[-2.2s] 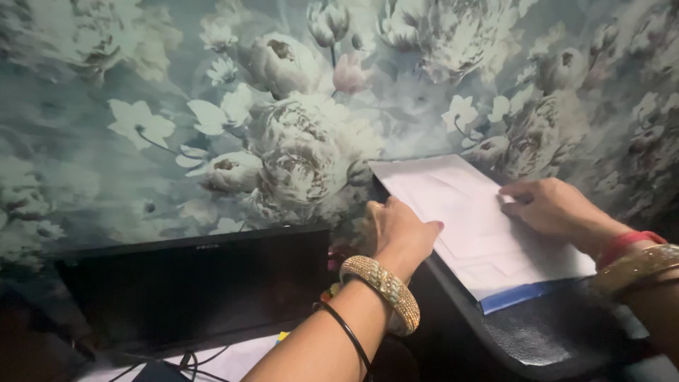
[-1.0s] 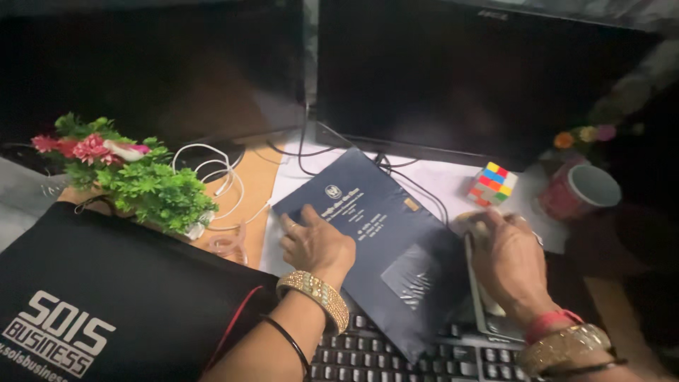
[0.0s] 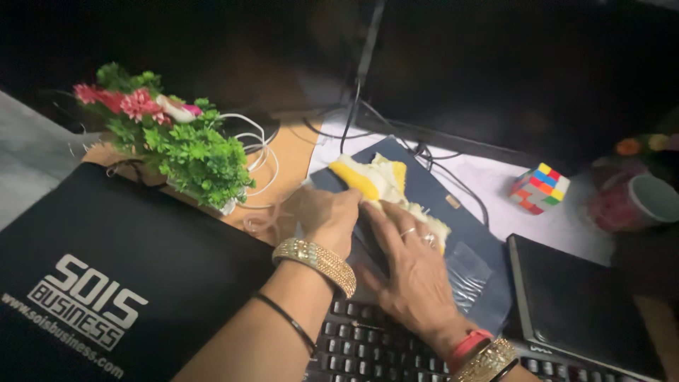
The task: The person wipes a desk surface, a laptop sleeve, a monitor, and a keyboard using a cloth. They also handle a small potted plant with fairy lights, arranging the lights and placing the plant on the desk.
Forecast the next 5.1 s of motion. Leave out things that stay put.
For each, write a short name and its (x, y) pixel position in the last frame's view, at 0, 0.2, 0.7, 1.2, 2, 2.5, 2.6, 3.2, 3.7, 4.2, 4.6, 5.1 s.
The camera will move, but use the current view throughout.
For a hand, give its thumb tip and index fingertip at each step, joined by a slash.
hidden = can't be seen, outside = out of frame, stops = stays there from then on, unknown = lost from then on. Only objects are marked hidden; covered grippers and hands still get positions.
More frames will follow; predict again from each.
yellow and white cloth: (384, 189) (434, 151) outside hidden outside outside outside outside outside hidden hidden hidden
navy blue envelope: (430, 233) (407, 148) (648, 128) hidden hidden hidden hidden hidden (509, 254) outside hidden hidden
black book with gold lettering: hidden (399, 255) (664, 159) outside (576, 241) (616, 305) (626, 308) (636, 317) (645, 313) hidden hidden hidden
left hand: (358, 188)/(341, 200) (407, 144)/(383, 145) (529, 51)/(436, 107) outside outside/(603, 136) (674, 189)/(562, 171) (675, 187)/(558, 168) outside/(594, 174) (562, 217)/(560, 151) unknown
right hand: (363, 269)/(369, 202) (435, 232)/(429, 163) outside outside (619, 172)/(546, 197) outside/(629, 196) outside/(642, 199) outside/(644, 213) outside unknown

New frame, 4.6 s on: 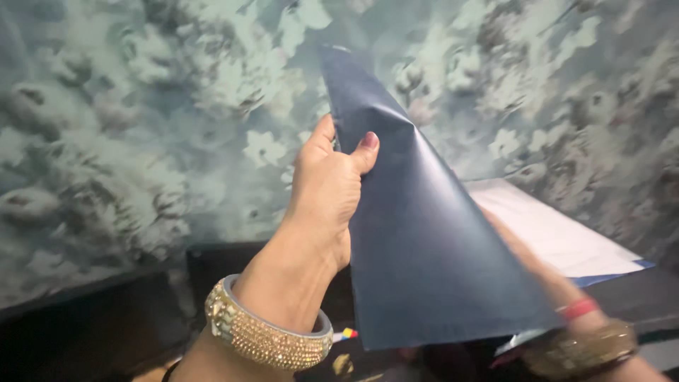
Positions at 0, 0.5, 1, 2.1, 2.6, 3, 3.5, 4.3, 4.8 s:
yellow and white cloth: (481, 194) (625, 158) (541, 175) outside outside outside outside stops
navy blue envelope: (424, 233) (541, 222) (495, 234) (463, 211) stops
left hand: (378, 132)/(377, 115) (458, 196)/(408, 162) (441, 229)/(391, 197) outside (295, 354)/(293, 354) (266, 360)/(264, 349) (269, 359)/(252, 343) (301, 351)/(272, 347) (229, 380)/(225, 369)
right hand: (459, 177)/(432, 180) (594, 188)/(586, 153) (534, 186)/(521, 167) outside/(398, 375) (308, 364)/(305, 370) outside/(314, 376) (345, 361)/(350, 355) (301, 358)/(306, 356) (397, 377)/(395, 372)

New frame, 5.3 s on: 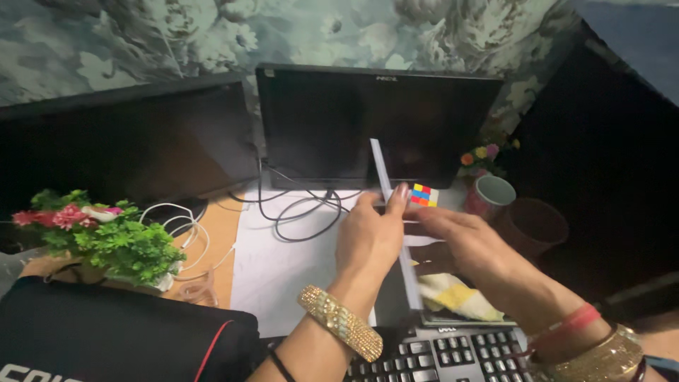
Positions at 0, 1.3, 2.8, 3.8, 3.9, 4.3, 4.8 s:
yellow and white cloth: (456, 296) (331, 219) (377, 308) (335, 219) (310, 225) (351, 214) (291, 257)
black book with gold lettering: (397, 249) (329, 290) (298, 281) (304, 284) (310, 287) (310, 282) (325, 282)
left hand: (402, 197)/(369, 198) (271, 282)/(262, 275) (192, 231)/(266, 218) (263, 284)/(251, 264) (264, 285)/(252, 264) (266, 289)/(251, 263) (271, 289)/(254, 261)
right hand: (430, 219)/(406, 219) (334, 253)/(342, 221) (394, 296)/(362, 272) (337, 237)/(343, 209) (304, 261)/(303, 239) (353, 238)/(350, 214) (312, 304)/(299, 274)

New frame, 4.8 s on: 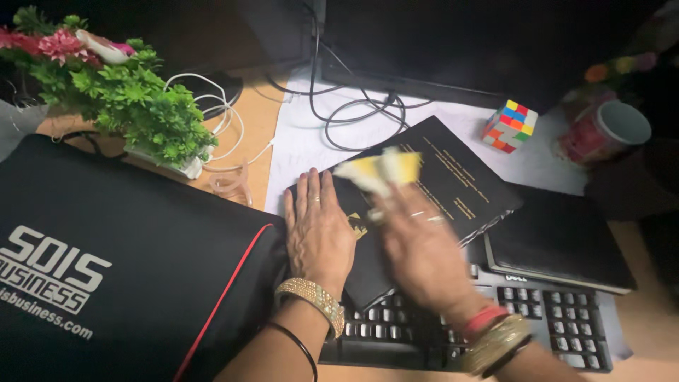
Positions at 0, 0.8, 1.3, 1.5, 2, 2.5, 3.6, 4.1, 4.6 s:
yellow and white cloth: (382, 173) (465, 136) (573, 166) (650, 239) stops
black book with gold lettering: (408, 212) (400, 218) (429, 216) (478, 196) hidden hidden hidden hidden hidden
left hand: (340, 208)/(324, 171) (362, 198)/(324, 169) (386, 188)/(328, 180) (417, 148)/(351, 155) unknown
right hand: (392, 236)/(381, 197) (447, 177)/(445, 152) (534, 217)/(556, 166) (554, 141)/(584, 111) unknown

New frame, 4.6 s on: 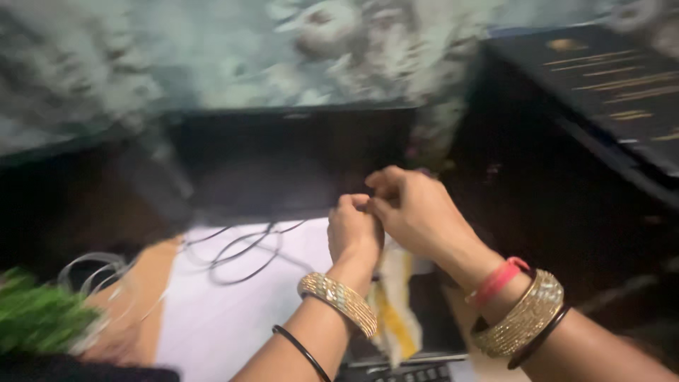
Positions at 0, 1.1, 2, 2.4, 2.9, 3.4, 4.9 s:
black SOIS laptop sleeve: (106, 375) outside hidden hidden hidden (586, 179) outside
left hand: (372, 203)/(365, 203) outside outside outside outside outside (547, 58)/(507, 22)
right hand: (373, 203)/(373, 185) outside/(134, 332) outside/(37, 363) (5, 236)/(167, 187) (343, 58)/(382, 87) outside/(514, 40) outside

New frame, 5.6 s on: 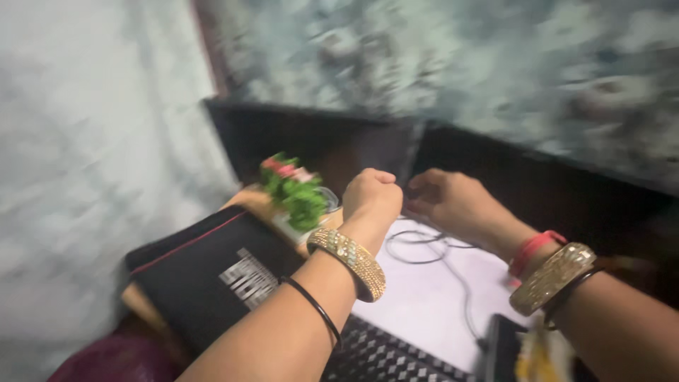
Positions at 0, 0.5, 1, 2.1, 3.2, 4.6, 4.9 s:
yellow and white cloth: (541, 355) hidden hidden hidden (597, 344) (419, 264) (483, 283)
black SOIS laptop sleeve: (217, 281) (199, 288) (197, 303) (195, 322) (492, 331) (432, 309) (427, 304)
left hand: (389, 186)/(391, 177) (233, 285)/(192, 292) (189, 290)/(182, 329) (146, 286)/(119, 341) (417, 284)/(397, 290) (390, 298)/(393, 273) (391, 295)/(393, 271)
right hand: (407, 205)/(415, 183) (290, 284)/(309, 258) (294, 259)/(322, 259) (313, 229)/(334, 261) (568, 345)/(575, 344) (427, 279)/(425, 258) (476, 298)/(495, 277)

